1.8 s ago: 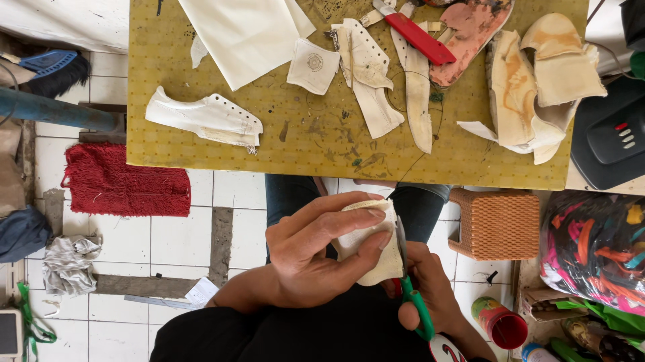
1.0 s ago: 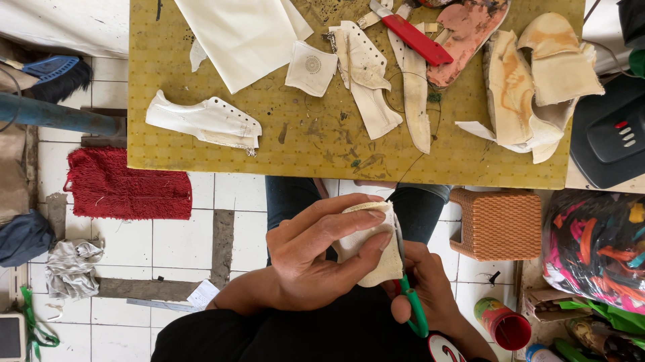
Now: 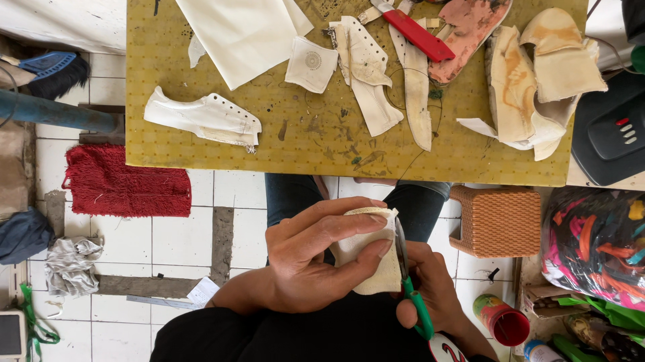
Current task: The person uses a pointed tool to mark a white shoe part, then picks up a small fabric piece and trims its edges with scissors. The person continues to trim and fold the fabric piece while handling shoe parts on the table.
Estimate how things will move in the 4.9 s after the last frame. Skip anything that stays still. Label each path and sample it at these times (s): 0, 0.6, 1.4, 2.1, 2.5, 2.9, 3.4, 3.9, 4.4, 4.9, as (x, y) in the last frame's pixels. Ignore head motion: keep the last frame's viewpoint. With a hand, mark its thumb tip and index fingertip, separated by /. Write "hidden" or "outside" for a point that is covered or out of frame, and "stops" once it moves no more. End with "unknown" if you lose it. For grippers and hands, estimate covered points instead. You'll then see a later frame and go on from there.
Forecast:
small cream fabric piece: (369, 250) (362, 258) (355, 261) (335, 244) (337, 246) (333, 247) (322, 248) (322, 249) (310, 252) (307, 250)
scissors with red and green handles: (406, 282) (408, 283) (410, 282) (404, 282) (405, 282) (403, 282) (402, 287) (403, 289) stops
left hand: (392, 236)/(381, 223) (386, 251)/(377, 231) (379, 252)/(374, 233) (368, 229)/(355, 159) (370, 229)/(359, 160) (367, 231)/(359, 160) (363, 239)/(363, 167) (363, 237)/(357, 172) (353, 254)/(369, 173) (352, 251)/(372, 173)
right hand: (409, 316)/(389, 248) (416, 320)/(384, 256) (416, 320)/(382, 257) (408, 320)/(380, 262) (415, 322)/(380, 264) (409, 321)/(380, 262) (422, 332)/(376, 272) (413, 330)/(377, 271) (424, 339)/(377, 283) (420, 337)/(376, 277)

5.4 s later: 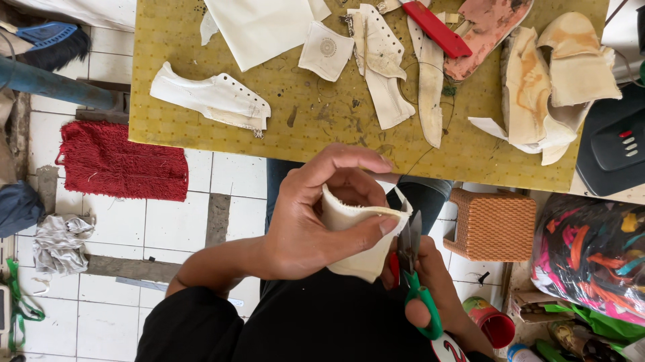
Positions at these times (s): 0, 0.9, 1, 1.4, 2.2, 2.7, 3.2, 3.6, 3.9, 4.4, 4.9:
small cream fabric piece: (363, 233) (362, 234) (362, 234) (361, 234) (364, 234) (350, 233) (339, 239) (336, 243) (337, 246) (337, 248) (334, 244)
left hand: (395, 226)/(385, 171) (398, 220)/(384, 152) (396, 220)/(383, 152) (395, 221)/(384, 148) (399, 219)/(387, 148) (388, 218)/(385, 144) (385, 224)/(390, 146) (381, 233)/(388, 151) stops
right hand: (420, 315)/(394, 260) (411, 309)/(392, 244) (413, 310)/(391, 244) (417, 311)/(389, 244) (417, 311)/(390, 247) (413, 310)/(385, 248) (413, 316)/(385, 256) (422, 320)/(383, 262) (421, 324)/(386, 264) (417, 327)/(387, 260) (409, 320)/(386, 257)

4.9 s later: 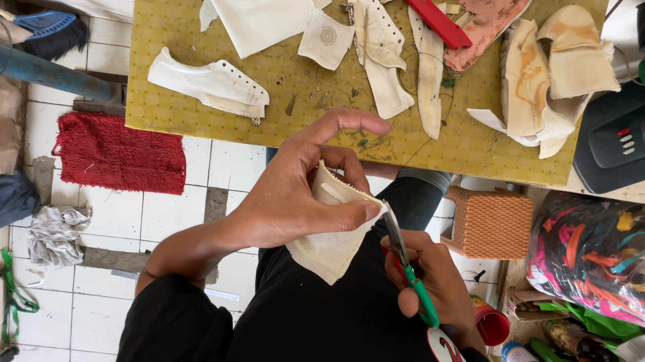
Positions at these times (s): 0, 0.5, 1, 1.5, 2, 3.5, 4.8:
small cream fabric piece: (332, 223) (350, 224) (371, 164) (343, 135) (343, 124) (344, 131) (404, 173)
scissors with red and green handles: (406, 263) (441, 199) (460, 160) (438, 156) (401, 233) (401, 236) (523, 179)
left hand: (380, 212)/(387, 131) (387, 232)/(420, 145) (286, 125)/(332, 99) (378, 171)/(378, 149) (386, 162)/(367, 121) (383, 169)/(365, 123) (382, 193)/(400, 155)
right hand: (406, 303)/(384, 243) (398, 232)/(426, 188) (404, 183)/(440, 149) (396, 201)/(421, 146) (412, 278)/(367, 212) (401, 274)/(381, 240) (435, 178)/(501, 165)

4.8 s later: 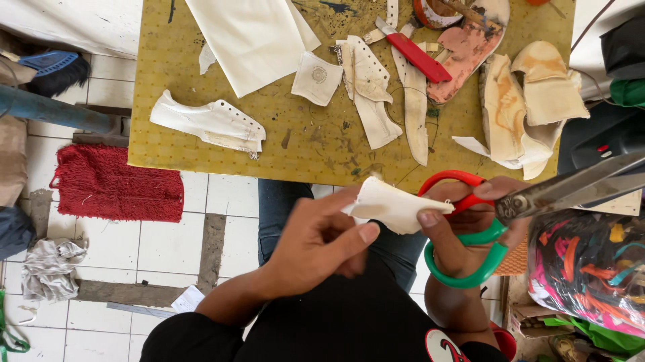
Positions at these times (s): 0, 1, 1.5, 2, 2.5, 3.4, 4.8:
small cream fabric piece: (395, 206) (372, 271) (370, 275) (366, 286) (363, 292) (369, 294) (371, 292)
scissors with red and green handles: (504, 211) (464, 237) (467, 246) (467, 251) (462, 253) (460, 260) (456, 256)
left hand: (375, 229)/(390, 191) (379, 254)/(387, 226) (379, 268)/(385, 237) (376, 270)/(383, 240) (375, 270)/(381, 248) (379, 278)/(391, 258) (386, 283)/(390, 259)
right hand: (424, 211)/(483, 198) (437, 238)/(458, 210) (471, 233)/(465, 221) (455, 254)/(462, 224) (455, 241)/(455, 228) (453, 246)/(451, 235) (451, 245)/(447, 233)

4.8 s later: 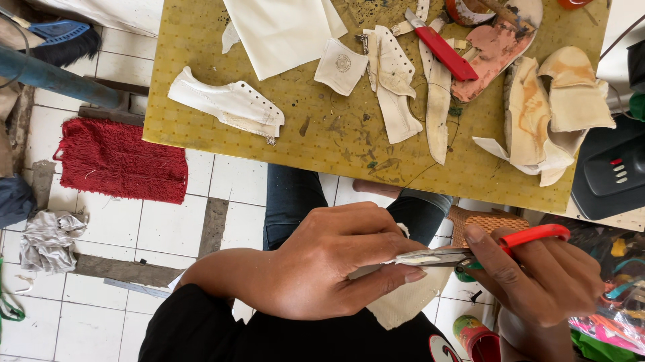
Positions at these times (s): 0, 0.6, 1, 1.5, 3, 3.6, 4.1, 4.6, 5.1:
small cream fabric piece: (401, 284) (383, 182) (373, 189) (369, 181) (358, 171) (356, 171) (354, 168) (353, 168) (372, 188)
scissors with red and green handles: (479, 255) (487, 225) (477, 190) (470, 191) (409, 259) stops
left hand: (417, 276)/(422, 251) (407, 202)/(408, 206) (384, 216)/(393, 171) (361, 186)/(338, 129) (395, 192)/(378, 150) (394, 192)/(376, 149) (391, 190)/(378, 145) (392, 190)/(378, 143) (405, 215)/(394, 167)
right hand: (474, 244)/(472, 232) (428, 272)/(466, 216) (415, 210)/(456, 185) (406, 205)/(447, 186) (414, 290)/(381, 250) (412, 288)/(380, 250) (408, 282)/(379, 250) (411, 281)/(377, 251) (414, 286)/(390, 271)

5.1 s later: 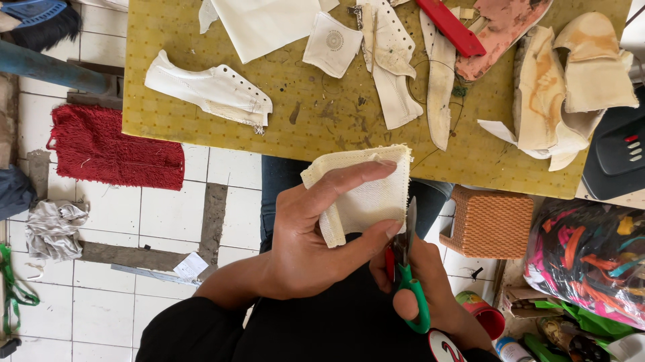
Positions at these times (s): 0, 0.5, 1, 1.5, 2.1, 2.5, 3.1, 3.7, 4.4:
small cream fabric piece: (360, 193) (353, 201) (372, 221) (372, 219) (366, 215) (367, 201) (367, 205) (380, 225) (377, 224)
scissors with red and green handles: (404, 263) (421, 248) (517, 229) (521, 225) (562, 206) (500, 217) (505, 191) (481, 181) (485, 198)
left hand: (397, 222)/(384, 170) (385, 221)/(382, 189) (398, 243)/(411, 217) (397, 243)/(409, 214) (390, 238)/(398, 202) (397, 227)/(363, 140) (400, 222)/(373, 134) (409, 229)/(417, 180) (404, 226)/(392, 176)
right hand: (407, 302)/(384, 273) (418, 287)/(396, 233) (426, 229)/(489, 212) (427, 221)/(495, 208) (464, 208)/(547, 182) (398, 225)/(473, 201) (412, 213)/(473, 181) (414, 215)/(446, 184) (404, 236)/(457, 189)

